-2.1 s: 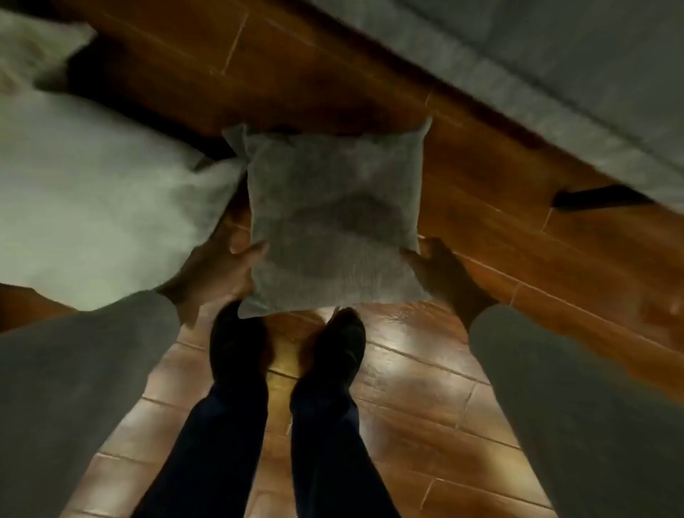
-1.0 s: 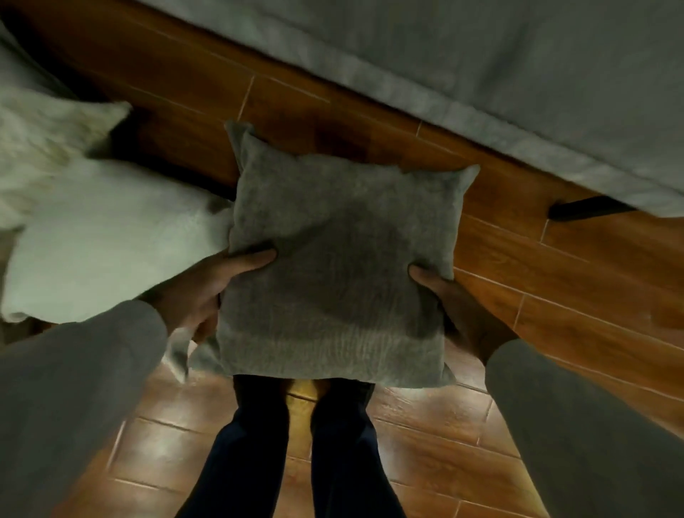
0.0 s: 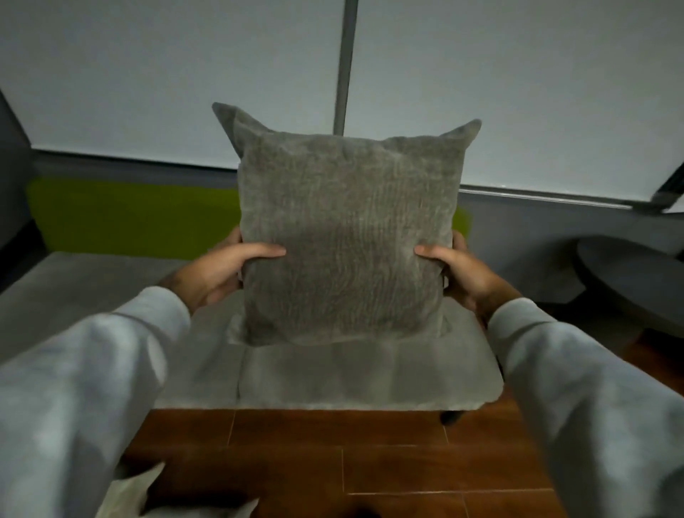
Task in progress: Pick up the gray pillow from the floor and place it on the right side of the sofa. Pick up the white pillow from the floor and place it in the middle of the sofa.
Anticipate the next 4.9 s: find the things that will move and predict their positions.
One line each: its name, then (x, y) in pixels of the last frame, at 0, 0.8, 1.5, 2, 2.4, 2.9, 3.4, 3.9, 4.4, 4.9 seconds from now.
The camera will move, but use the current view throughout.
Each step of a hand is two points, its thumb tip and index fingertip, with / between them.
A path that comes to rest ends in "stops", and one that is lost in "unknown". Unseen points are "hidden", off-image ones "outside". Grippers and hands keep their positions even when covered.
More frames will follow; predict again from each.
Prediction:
gray pillow: (346, 237) (436, 210) (424, 251) (427, 247) (423, 238) stops
white pillow: (203, 512) (203, 512) (203, 512) (203, 512) (203, 512) (203, 512) (203, 512) (203, 512) (203, 512) outside
left hand: (287, 250)/(277, 222) (415, 200)/(404, 184) (409, 220)/(398, 223) (403, 217)/(382, 215) (385, 198)/(366, 192) (210, 300)/(174, 296) outside outside outside outside
right hand: (411, 253)/(429, 228) (476, 226)/(480, 205) (461, 256)/(463, 243) (464, 232)/(473, 215) (439, 208)/(444, 188) (271, 281)/(260, 251) (124, 471)/(106, 438) (163, 512)/(162, 490) outside outside

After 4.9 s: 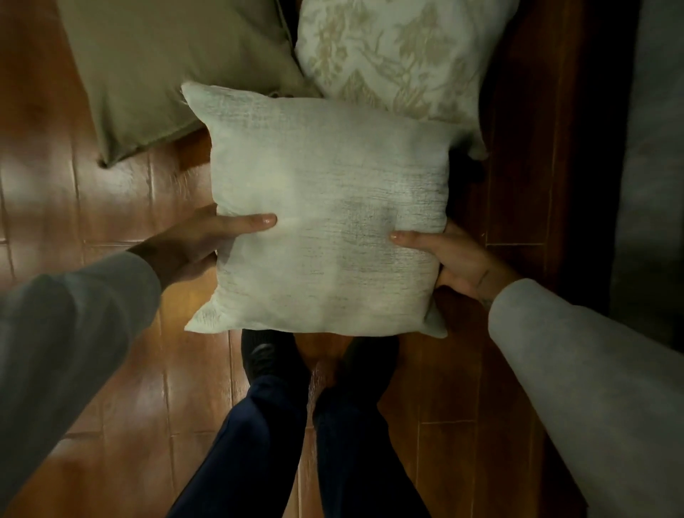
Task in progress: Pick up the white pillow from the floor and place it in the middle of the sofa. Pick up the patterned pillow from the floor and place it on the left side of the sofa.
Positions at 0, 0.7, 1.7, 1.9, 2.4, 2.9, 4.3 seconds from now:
white pillow: (327, 217) hidden hidden hidden outside outside outside

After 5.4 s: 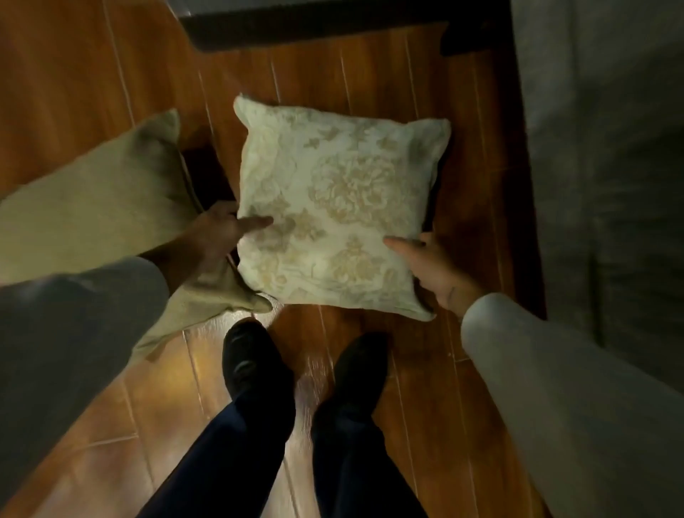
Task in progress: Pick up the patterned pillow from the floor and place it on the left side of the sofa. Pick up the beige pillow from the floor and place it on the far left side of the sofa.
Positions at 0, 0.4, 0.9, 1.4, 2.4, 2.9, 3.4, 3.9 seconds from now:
floral patterned pillow: (337, 208) (334, 204) (338, 91) hidden outside outside stops
left hand: (276, 222)/(266, 215) (288, 209)/(283, 203) (252, 83)/(255, 79) unknown
right hand: (379, 233)/(410, 234) (369, 226)/(392, 213) (434, 100)/(471, 83) unknown

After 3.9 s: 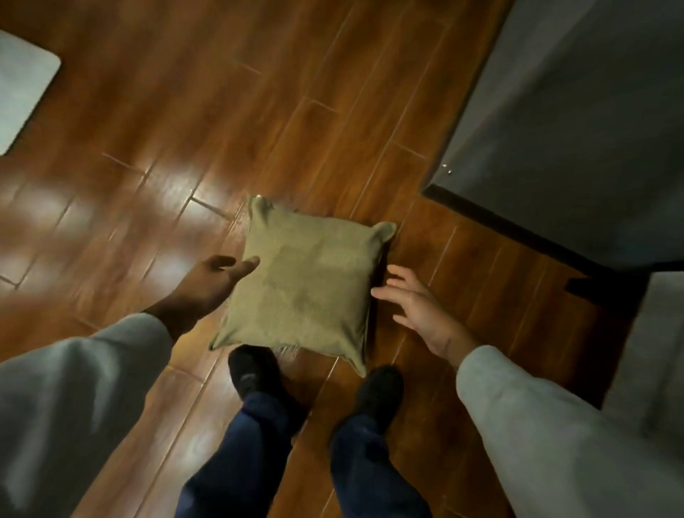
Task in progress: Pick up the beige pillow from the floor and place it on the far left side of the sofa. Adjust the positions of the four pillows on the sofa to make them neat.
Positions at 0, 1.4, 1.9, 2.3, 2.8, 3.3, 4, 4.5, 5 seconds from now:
beige pillow: (305, 283) (397, 256) outside outside outside outside outside stops
left hand: (259, 256)/(240, 261) (378, 242)/(354, 220) unknown
right hand: (370, 291)/(382, 267) (524, 287)/(529, 266) unknown

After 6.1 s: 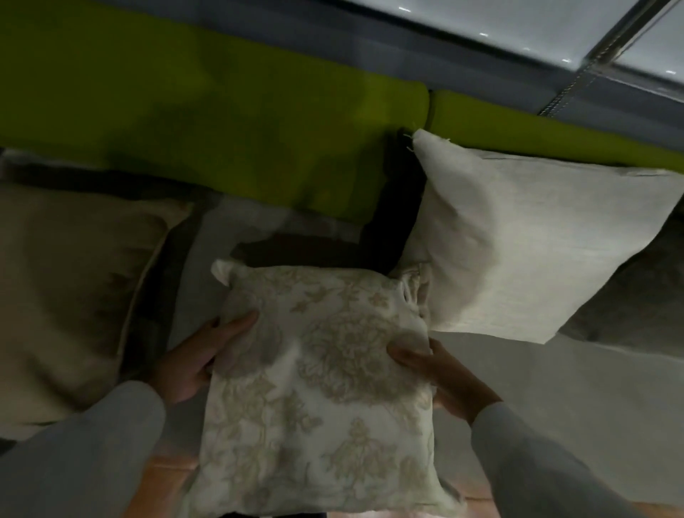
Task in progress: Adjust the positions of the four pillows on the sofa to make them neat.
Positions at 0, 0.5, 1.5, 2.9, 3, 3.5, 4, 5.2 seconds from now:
floral patterned pillow: (321, 390) (265, 328) (255, 142) (279, 181) (276, 181) (274, 167) (273, 173) (276, 173)
left hand: (259, 317)/(260, 318) (164, 235)/(179, 239) (156, 53)/(177, 52) (156, 26)/(161, 31) (161, 50)/(164, 51) (135, 33)/(137, 37) (139, 32)/(133, 24) outside
right hand: (385, 350)/(402, 337) (347, 291)/(357, 273) (336, 169)/(389, 129) (346, 203)/(396, 180) (353, 186)/(384, 159) (417, 106)/(421, 103) (427, 83)/(443, 62) (28, 228)/(84, 215)

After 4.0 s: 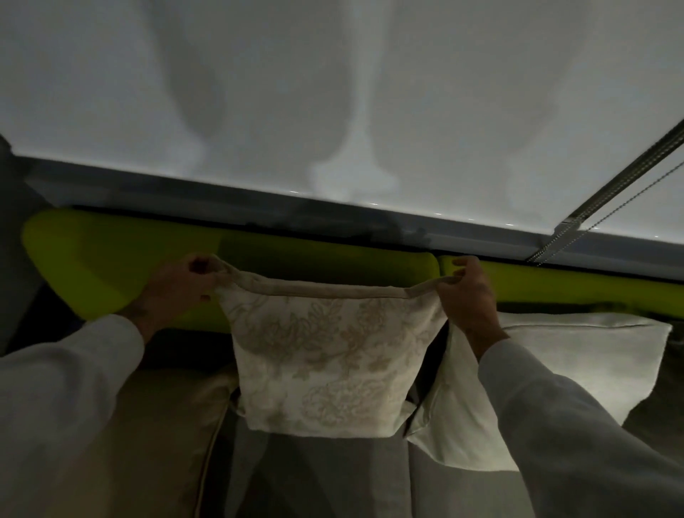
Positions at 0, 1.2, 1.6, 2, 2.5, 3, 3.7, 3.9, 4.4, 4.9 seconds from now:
beige pillow: (144, 443) (144, 443) (144, 443) (134, 482) (66, 354) (98, 331) (106, 337) (103, 341) (89, 339) (89, 339)
left hand: (230, 275)/(224, 266) outside outside/(5, 437) outside/(27, 429) outside outside outside/(16, 263) outside/(14, 272) (19, 252)/outside (223, 325)/(216, 322)
right hand: (442, 285)/(451, 265) (142, 443)/(178, 414) (141, 451)/(194, 437) (119, 432)/(185, 428) (41, 351)/(141, 310) (109, 329)/(178, 299) (119, 296)/(182, 288) (135, 309)/(184, 297) (164, 307)/(203, 289) (393, 360)/(410, 358)

